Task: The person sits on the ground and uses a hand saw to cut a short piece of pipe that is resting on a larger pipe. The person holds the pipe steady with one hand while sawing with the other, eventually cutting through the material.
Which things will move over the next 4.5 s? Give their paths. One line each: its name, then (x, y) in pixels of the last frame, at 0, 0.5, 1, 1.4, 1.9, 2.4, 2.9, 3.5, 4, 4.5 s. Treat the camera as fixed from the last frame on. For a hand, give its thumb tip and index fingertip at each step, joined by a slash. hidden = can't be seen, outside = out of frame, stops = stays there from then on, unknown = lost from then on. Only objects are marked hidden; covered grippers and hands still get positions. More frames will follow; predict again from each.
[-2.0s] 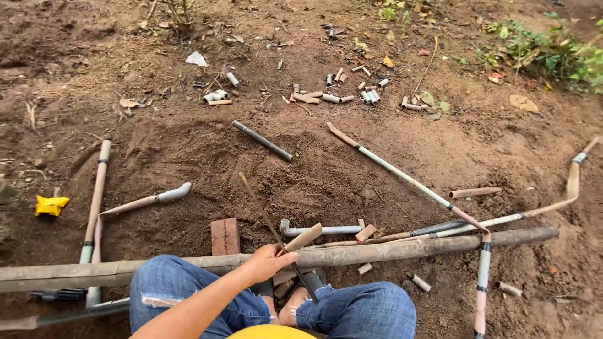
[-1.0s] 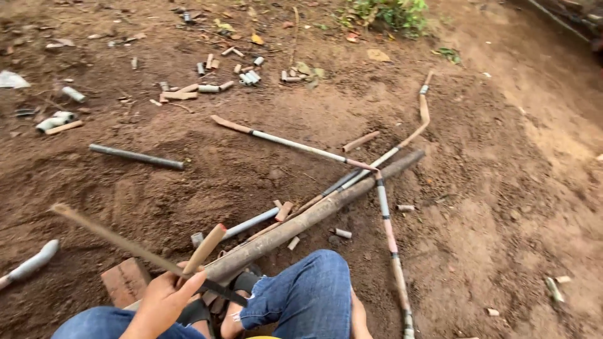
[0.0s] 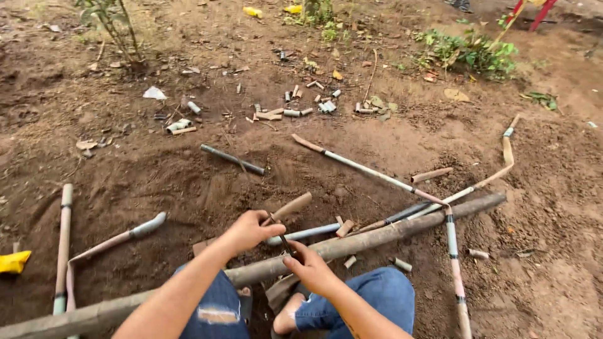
thin dark saw blade: (279, 232) (293, 231) (268, 229) (267, 230) (282, 248) (277, 212) (267, 209) (269, 225) stops
short tan pipe piece: (287, 209) (304, 219) (263, 197) (258, 194) (242, 182) (260, 192) (263, 195) (263, 192) (263, 189) (258, 184)
left hand: (283, 232)/(273, 234) (286, 242)/(291, 231) (250, 215)/(247, 217) (246, 210)/(246, 215) (241, 197)/(232, 204) (251, 207)/(245, 205) (250, 209)/(249, 207) (249, 204)/(240, 211) (246, 199)/(240, 206) (241, 197)/(234, 202)
right hand: (288, 262)/(286, 244) (302, 244)/(295, 239) (284, 250)/(277, 242) (290, 259)/(284, 250) (308, 273)/(298, 266) (309, 262)/(297, 256) (295, 259)/(290, 247) (297, 260)/(290, 251) (299, 262)/(289, 253) (300, 268)/(291, 259)

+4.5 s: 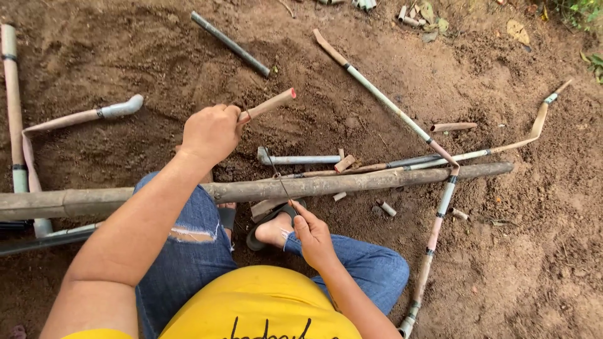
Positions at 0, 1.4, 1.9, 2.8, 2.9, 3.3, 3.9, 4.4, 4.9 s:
thin dark saw blade: (270, 160) (276, 176) (293, 134) (281, 121) (277, 120) (269, 134) (270, 141) (279, 157) (281, 164)
short tan pipe piece: (267, 105) (285, 154) (273, 115) (292, 123) (287, 117) (272, 106) (278, 116) (276, 112) (270, 112)
left hand: (243, 118)/(231, 121) (258, 157)/(249, 163) (257, 128)/(244, 125) (267, 127)/(259, 123) (257, 121)/(250, 119) (249, 112)/(236, 111) (248, 123)/(244, 121) (248, 120)/(240, 120) (251, 123)/(237, 127)
right hand: (299, 218)/(289, 203) (296, 213)/(289, 200) (307, 204)/(307, 181) (303, 187)/(300, 158) (301, 189)/(298, 160) (296, 205)/(291, 177) (296, 208)/(293, 179) (300, 222)/(296, 192) (302, 228)/(298, 197)

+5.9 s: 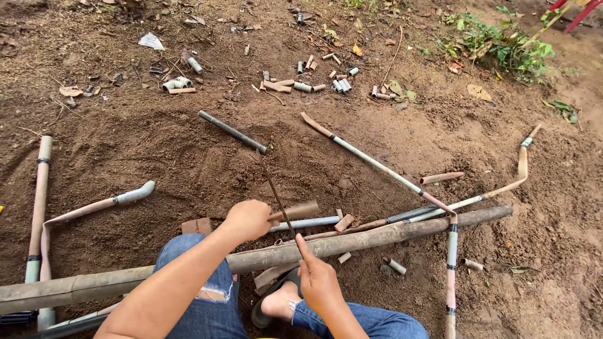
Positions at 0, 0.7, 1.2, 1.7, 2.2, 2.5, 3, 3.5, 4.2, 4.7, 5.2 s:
thin dark saw blade: (282, 207) (280, 218) (277, 217) (278, 218) (279, 220) (284, 228) (293, 247) (292, 231) (287, 233) (286, 239) (288, 245)
short tan pipe piece: (292, 213) (271, 181) (267, 179) (267, 177) (267, 178) (272, 192) (285, 236) (289, 229) (294, 234) stops
left hand: (275, 218)/(260, 223) (259, 199)/(245, 206) (256, 192)/(240, 204) (255, 194)/(242, 204) (255, 194)/(241, 202) (251, 208)/(250, 207) (269, 240)/(272, 236) (272, 238)/(274, 233) (275, 239)/(273, 239) stops
right hand: (303, 265)/(298, 237) (302, 275)/(296, 246) (303, 277)/(297, 247) (305, 278)/(298, 248) (307, 282)/(300, 253) (312, 289)/(305, 260) (311, 289)/(307, 264) (306, 272)/(306, 251) (299, 275)/(298, 252) (301, 280)/(298, 257) (306, 287)/(302, 264)

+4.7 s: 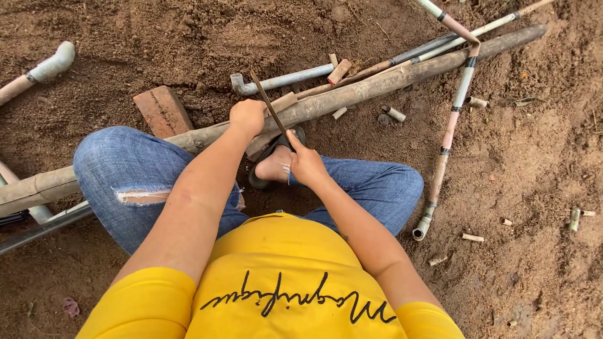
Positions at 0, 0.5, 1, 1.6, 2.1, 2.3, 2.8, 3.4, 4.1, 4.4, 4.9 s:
thin dark saw blade: (272, 112) (275, 119) (273, 120) (273, 125) stops
short tan pipe piece: (279, 105) (276, 105) (274, 105) (269, 105) (269, 111) (269, 107) (278, 114) (281, 117) stops
left hand: (261, 109)/(260, 111) (258, 111)/(257, 113) (254, 110)/(255, 114) (253, 111)/(250, 118) (251, 115)/(249, 120) (250, 115)/(250, 119) (260, 124)/(263, 123) (258, 124)/(261, 122) (258, 124)/(257, 129) stops
right hand: (294, 157)/(288, 132) (300, 163)/(294, 140) (300, 166)/(293, 144) (302, 171)/(295, 147) (301, 179)/(294, 156) (300, 178)/(295, 155) (301, 173)/(296, 150) (296, 168)/(292, 145) (296, 174)/(291, 149) stops

